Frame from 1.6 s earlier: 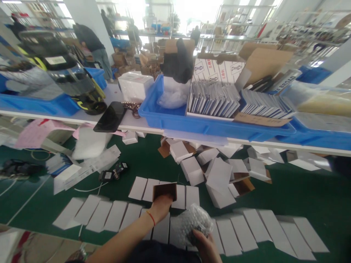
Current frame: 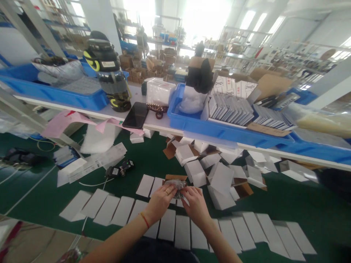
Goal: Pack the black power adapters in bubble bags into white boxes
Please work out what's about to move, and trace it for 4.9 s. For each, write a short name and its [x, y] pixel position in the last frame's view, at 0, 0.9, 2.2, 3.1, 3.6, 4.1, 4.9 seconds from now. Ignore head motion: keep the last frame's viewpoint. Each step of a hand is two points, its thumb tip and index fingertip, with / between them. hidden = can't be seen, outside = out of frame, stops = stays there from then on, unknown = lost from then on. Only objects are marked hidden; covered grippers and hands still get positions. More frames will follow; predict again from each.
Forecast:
white cardboard box: [175, 187] [173, 189] [174, 191] [173, 190] [226, 205] [214, 202] [210, 203]
white cardboard box: [221, 178] [221, 178] [221, 178] [221, 178] [221, 178] [221, 178] [214, 177]
left hand: [170, 196]/[178, 190] [164, 197]/[168, 187] [171, 197]/[174, 182] [164, 195]/[173, 180] [163, 203]/[168, 190] [170, 210]/[181, 197] [170, 213]/[175, 204]
right hand: [183, 197]/[179, 194] [182, 186]/[180, 177] [174, 202]/[173, 180] [174, 198]/[171, 181] [217, 201]/[232, 202] [209, 199]/[219, 200] [213, 179]/[222, 174]

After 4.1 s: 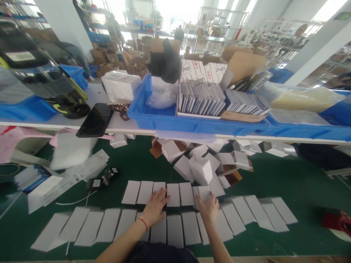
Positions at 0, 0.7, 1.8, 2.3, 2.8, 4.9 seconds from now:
white cardboard box: [201, 169] [198, 173] hidden [169, 200] stops
black power adapter: [111, 174] [111, 174] [109, 178] [102, 184] [116, 220] outside
left hand: [161, 212]/[171, 197] [160, 216]/[165, 206] [115, 181]/[113, 171] [109, 189]/[105, 176] [118, 235]/[107, 210] outside/[116, 239]
right hand: [198, 194]/[209, 192] [201, 173]/[209, 166] unknown

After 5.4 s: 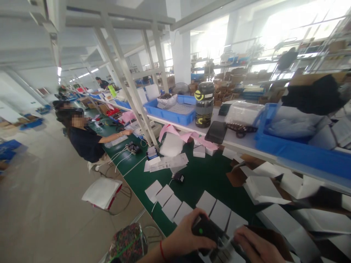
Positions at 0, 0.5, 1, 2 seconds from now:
black power adapter: [207, 232] [208, 229] [206, 217] [210, 226]
left hand: [215, 250]/[208, 222] [214, 243]/[209, 215] [214, 224]/[207, 206] [218, 225]/[211, 215]

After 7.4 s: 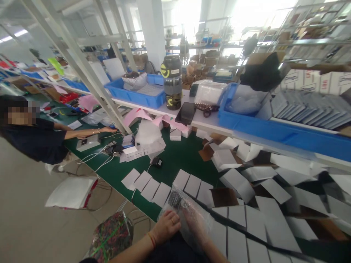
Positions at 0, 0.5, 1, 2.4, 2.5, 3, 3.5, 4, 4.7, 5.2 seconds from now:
white cardboard box: [223, 198] [223, 198] [223, 198] [223, 198] [225, 201] [207, 185] [202, 187] [201, 188] [204, 186] [205, 177]
black power adapter: [179, 202] [177, 200] [178, 198] [216, 224] [217, 229] [229, 235] [224, 231] [223, 228] [203, 186] [202, 180]
clear bubble bag: [186, 216] [188, 212] [187, 208] [216, 224] [217, 229] [229, 235] [224, 231] [223, 228] [203, 186] [202, 180]
left hand: [180, 225]/[179, 227] [175, 215]/[178, 218] [169, 207]/[175, 206] [213, 184]/[220, 180] [223, 188]/[235, 184] [199, 176]/[199, 177] [205, 196]/[206, 200] [202, 197]/[204, 201] [195, 180]/[195, 184] [202, 189]/[208, 185]

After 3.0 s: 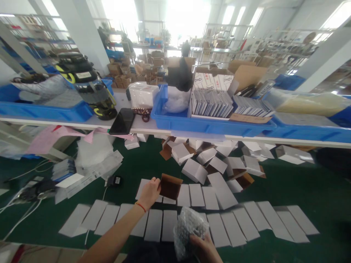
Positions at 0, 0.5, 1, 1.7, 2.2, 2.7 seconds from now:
white cardboard box: [169, 188] [167, 191] [166, 193] [166, 191] [165, 182] [166, 186]
black power adapter: [190, 232] [185, 229] [186, 226] [162, 193] [160, 188] [165, 187]
clear bubble bag: [190, 232] [185, 229] [186, 226] [162, 193] [160, 188] [165, 187]
left hand: [159, 183]/[159, 185] [168, 201]/[170, 205] [166, 203]/[169, 206] [155, 190]/[156, 195] [160, 198]/[165, 192] [164, 193]/[170, 187]
right hand: [192, 237]/[188, 220] [187, 234]/[184, 217] [188, 230]/[184, 218] [169, 197]/[163, 186] [163, 196]/[159, 182] [166, 197]/[165, 189]

